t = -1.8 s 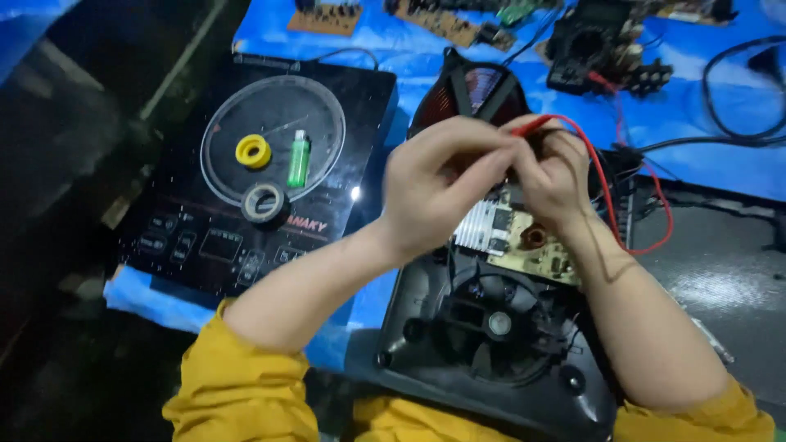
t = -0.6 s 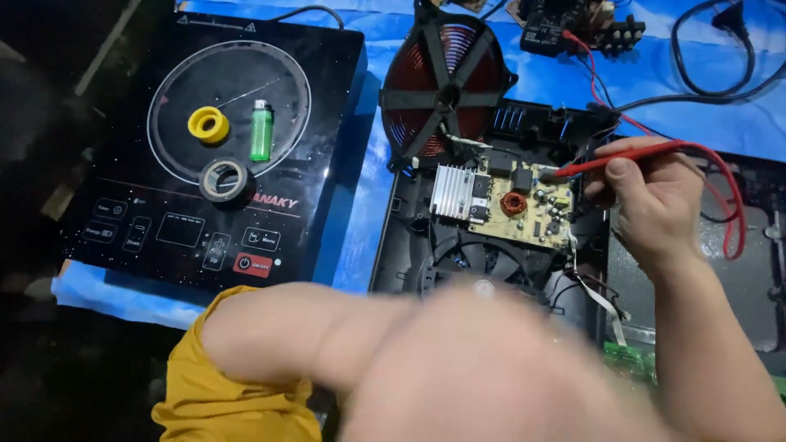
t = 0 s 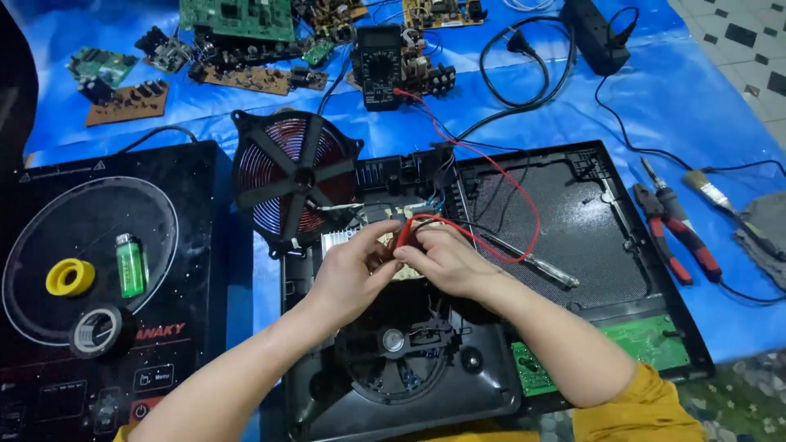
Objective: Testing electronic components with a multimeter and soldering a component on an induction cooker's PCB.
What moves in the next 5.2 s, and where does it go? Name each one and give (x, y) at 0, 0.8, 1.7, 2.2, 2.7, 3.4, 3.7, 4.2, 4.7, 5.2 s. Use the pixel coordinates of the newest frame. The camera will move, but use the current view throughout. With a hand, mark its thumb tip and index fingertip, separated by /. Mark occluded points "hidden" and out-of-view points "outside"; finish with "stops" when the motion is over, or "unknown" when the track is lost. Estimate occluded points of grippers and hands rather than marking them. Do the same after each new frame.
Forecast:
red multimeter probe: (402, 237) (414, 274) (380, 234) (390, 247) (399, 261) stops
black multimeter probe: (414, 231) (443, 221) (489, 237) (479, 250) (471, 264) (461, 267) (457, 259) (459, 269) stops
left hand: (398, 263)/(399, 222) (401, 276)/(402, 227) (392, 250)/(395, 244) (395, 254)/(400, 244) (405, 268)/(408, 259) (406, 271)/(407, 263) (406, 271)/(409, 267) (405, 270)/(409, 258) (409, 272)/(413, 260) (407, 269)/(410, 254)
right hand: (392, 248)/(414, 259) (433, 229)/(425, 225) (497, 226)/(489, 228) (479, 239)/(468, 244) (462, 264)/(462, 257) (461, 271)/(462, 266) (471, 255)/(468, 252) (459, 261)/(461, 265) stops

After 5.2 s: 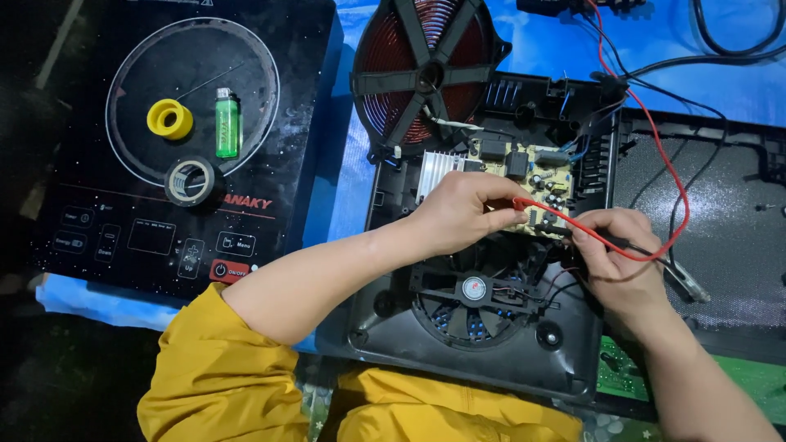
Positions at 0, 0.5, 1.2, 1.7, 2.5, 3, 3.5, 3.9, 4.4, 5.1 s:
left hand: (523, 217)/(533, 201) (521, 208)/(529, 193) stops
right hand: (578, 227)/(575, 233) (574, 230)/(570, 232) (566, 229)/(566, 233) (567, 231)/(567, 234) (558, 241)/(558, 236) (559, 239)/(559, 239) (573, 229)/(573, 224) (568, 231)/(571, 221) (575, 227)/(579, 223) (569, 226)/(572, 220)

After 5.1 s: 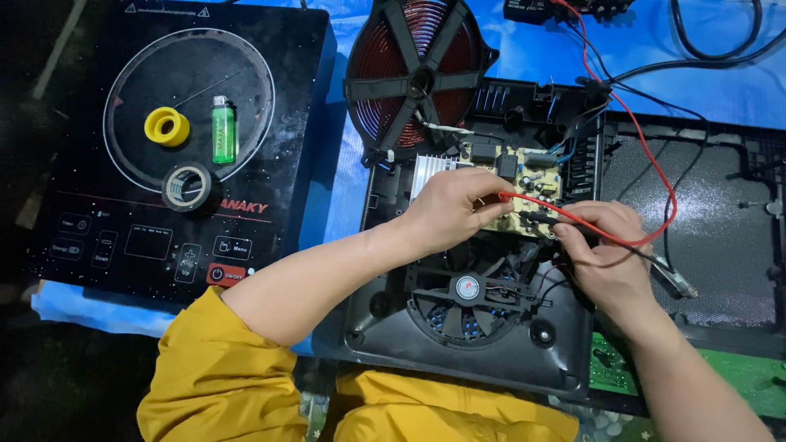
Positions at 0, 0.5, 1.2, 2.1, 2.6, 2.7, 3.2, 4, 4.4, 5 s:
red multimeter probe: (502, 196) (503, 197) (504, 201) (506, 203) (507, 201) (507, 201) (506, 195) (511, 202) (508, 205) (516, 206)
black multimeter probe: (558, 222) (562, 219) (571, 224) (570, 223) (572, 224) (572, 223) (587, 213) stops
left hand: (511, 207)/(513, 194) (511, 207)/(511, 195) (513, 210)/(516, 197) (513, 213)/(517, 200) (515, 212)/(516, 196) (514, 212)/(516, 197) (509, 204)/(514, 192) (512, 210)/(520, 196) (514, 212)/(525, 198) (520, 213)/(528, 202)
right hand: (558, 225)/(561, 219) (564, 223)/(564, 220) (561, 222)/(563, 218) (564, 222)/(564, 220) (564, 223)/(565, 220) (563, 223)/(563, 222) (591, 215)/(591, 210) (577, 220)/(580, 223) stops

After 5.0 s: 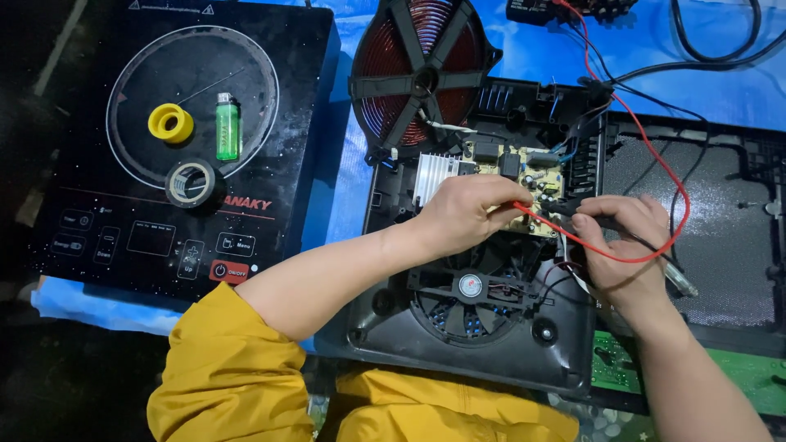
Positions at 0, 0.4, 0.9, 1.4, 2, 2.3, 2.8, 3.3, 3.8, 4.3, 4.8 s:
red multimeter probe: (518, 205) (514, 195) (511, 196) (512, 199) (515, 192) (522, 178) (520, 174) (528, 186) (530, 186) (528, 194) (528, 179)
black multimeter probe: (583, 216) (581, 214) (570, 220) (551, 222) (560, 217) (567, 216) (561, 215) (576, 220) stops
left hand: (522, 213)/(530, 201) (519, 201)/(524, 189) (517, 202)/(523, 191) (515, 203)/(522, 192) (519, 204)/(525, 191) (523, 181)/(533, 170) (521, 179)/(533, 167) (529, 188)/(542, 178) (530, 190)/(544, 180) (529, 199)/(541, 188) (528, 185)/(536, 176)
right hand: (578, 217)/(581, 220) (575, 219)/(577, 217) (566, 220)/(569, 219) (542, 230)/(541, 222) (556, 225)/(552, 222) (561, 216)/(562, 212) (558, 219)/(556, 211) (565, 218)/(566, 211) stops

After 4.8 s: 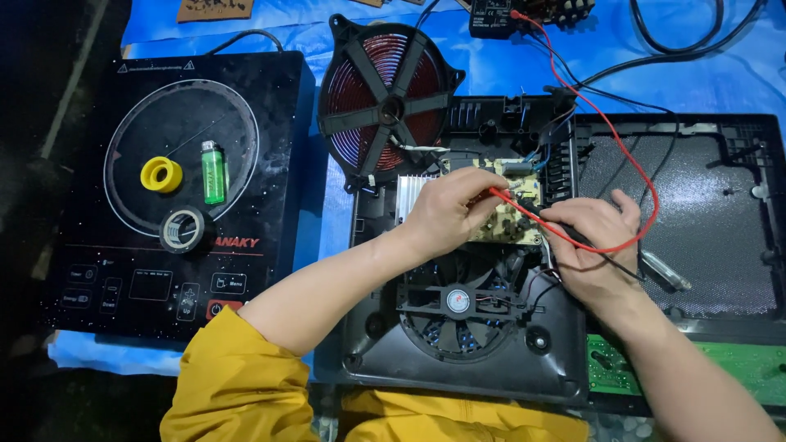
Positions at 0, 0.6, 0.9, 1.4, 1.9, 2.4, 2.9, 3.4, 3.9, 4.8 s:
red multimeter probe: (497, 193) (499, 196) (494, 179) (489, 169) (497, 161) (493, 166) (494, 167) (498, 167) (521, 168) (520, 171)
black multimeter probe: (555, 222) (547, 224) (551, 212) (554, 211) (557, 210) (555, 209) (554, 207) (571, 201) (579, 205) (580, 206)
left hand: (499, 198)/(505, 189) (501, 195)/(513, 187) (497, 182)/(508, 172) (491, 174)/(497, 159) (496, 167)/(504, 153) (493, 171)/(502, 156) (494, 169)/(501, 156) (501, 172)/(508, 159) (520, 172)/(530, 162) (520, 176)/(530, 165)
right hand: (546, 223)/(546, 223) (534, 224)/(535, 216) (547, 216)/(546, 208) (545, 212)/(543, 203) (546, 212)/(544, 199) (543, 209)/(541, 195) (546, 207)/(542, 194) (560, 199)/(554, 190) (559, 198)/(554, 192) (561, 200)/(559, 196)

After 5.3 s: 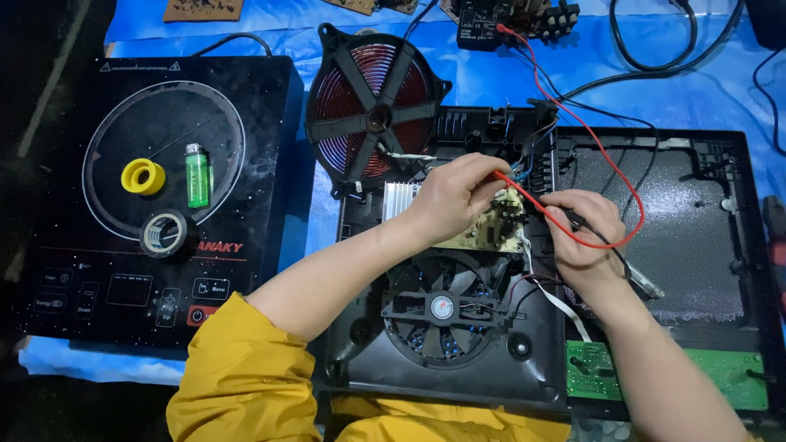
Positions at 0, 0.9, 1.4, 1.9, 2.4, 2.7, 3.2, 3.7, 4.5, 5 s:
red multimeter probe: (500, 176) (503, 181) (507, 186) (507, 186) (508, 187) (507, 187) (517, 201) (516, 207) (515, 193) (515, 200)
black multimeter probe: (560, 210) (559, 211) (573, 212) (570, 212) (569, 213) (567, 212) (575, 223) (568, 224) (559, 230) (554, 228)
left hand: (502, 181)/(511, 172) (503, 184)/(512, 173) (506, 194)/(512, 179) (507, 189)/(515, 179) (508, 190)/(515, 178) (507, 189)/(516, 180) (518, 211)/(522, 203) (520, 213)/(520, 207) (520, 206)/(512, 198) (521, 213)/(515, 203)
right hand: (546, 204)/(543, 201) (545, 205)/(539, 199) (565, 207)/(556, 203) (554, 202)/(551, 200) (552, 202)/(550, 202) (552, 204)/(549, 201) (565, 211)/(557, 219) (553, 211)/(552, 222) (558, 212)/(559, 216) (552, 216)/(551, 222)

